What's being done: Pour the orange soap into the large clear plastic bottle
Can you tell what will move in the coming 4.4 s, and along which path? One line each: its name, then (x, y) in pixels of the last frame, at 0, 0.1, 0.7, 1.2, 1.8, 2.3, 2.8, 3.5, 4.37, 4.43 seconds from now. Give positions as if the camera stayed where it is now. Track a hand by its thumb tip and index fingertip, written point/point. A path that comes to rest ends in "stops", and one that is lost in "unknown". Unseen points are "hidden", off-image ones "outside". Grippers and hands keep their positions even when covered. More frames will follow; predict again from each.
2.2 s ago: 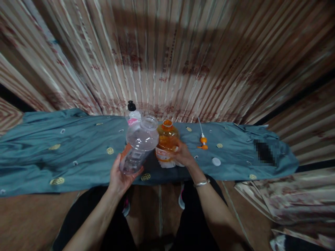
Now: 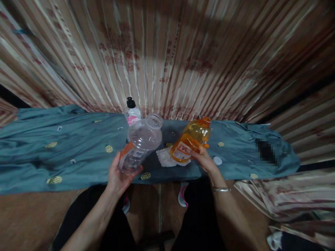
large clear plastic bottle: (141, 144) (140, 145) (140, 144) (141, 145) (136, 143) (137, 143) (137, 144) (132, 146) (133, 142) (134, 141)
orange soap bottle: (191, 140) (190, 140) (198, 135) (191, 149) (191, 137) (189, 131) (180, 138) (173, 138) (181, 134) (182, 134)
left hand: (121, 152)/(128, 146) (121, 152)/(128, 146) (121, 152)/(128, 146) (119, 153)/(127, 147) (114, 153)/(123, 147) (114, 152)/(123, 146) (115, 152)/(123, 148) (107, 151)/(112, 151) (109, 147)/(114, 147) (109, 147)/(114, 146)
right hand: (184, 149)/(183, 140) (184, 149)/(183, 140) (190, 143)/(191, 138) (187, 157)/(185, 151) (189, 140)/(184, 137) (178, 141)/(185, 135) (171, 150)/(177, 144) (166, 148)/(175, 137) (172, 145)/(180, 136) (172, 145)/(180, 136)

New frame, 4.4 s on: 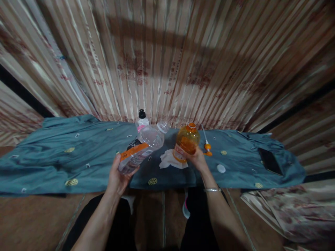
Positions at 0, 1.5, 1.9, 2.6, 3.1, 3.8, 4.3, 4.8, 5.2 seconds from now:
large clear plastic bottle: (143, 148) (147, 150) (149, 150) (147, 147) (145, 149) (147, 150) (148, 151) (148, 152) (146, 154)
left hand: (122, 153)/(126, 152) (125, 155)/(129, 154) (127, 154)/(130, 154) (130, 149)/(129, 149) (126, 153)/(119, 147) (140, 168)/(118, 147) (141, 170)/(119, 149) (142, 173)/(118, 151) (137, 174)/(115, 151)
right hand: (178, 152)/(185, 144) (183, 146)/(185, 142) (179, 151)/(185, 146) (178, 152)/(186, 143) (180, 152)/(188, 143) stops

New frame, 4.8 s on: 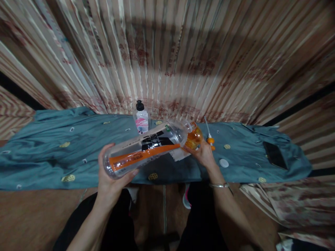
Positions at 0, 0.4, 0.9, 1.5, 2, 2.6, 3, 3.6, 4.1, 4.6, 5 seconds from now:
large clear plastic bottle: (147, 148) (145, 149) (145, 150) (144, 150) (144, 150) (145, 150) (146, 150) (146, 151) (146, 152) stops

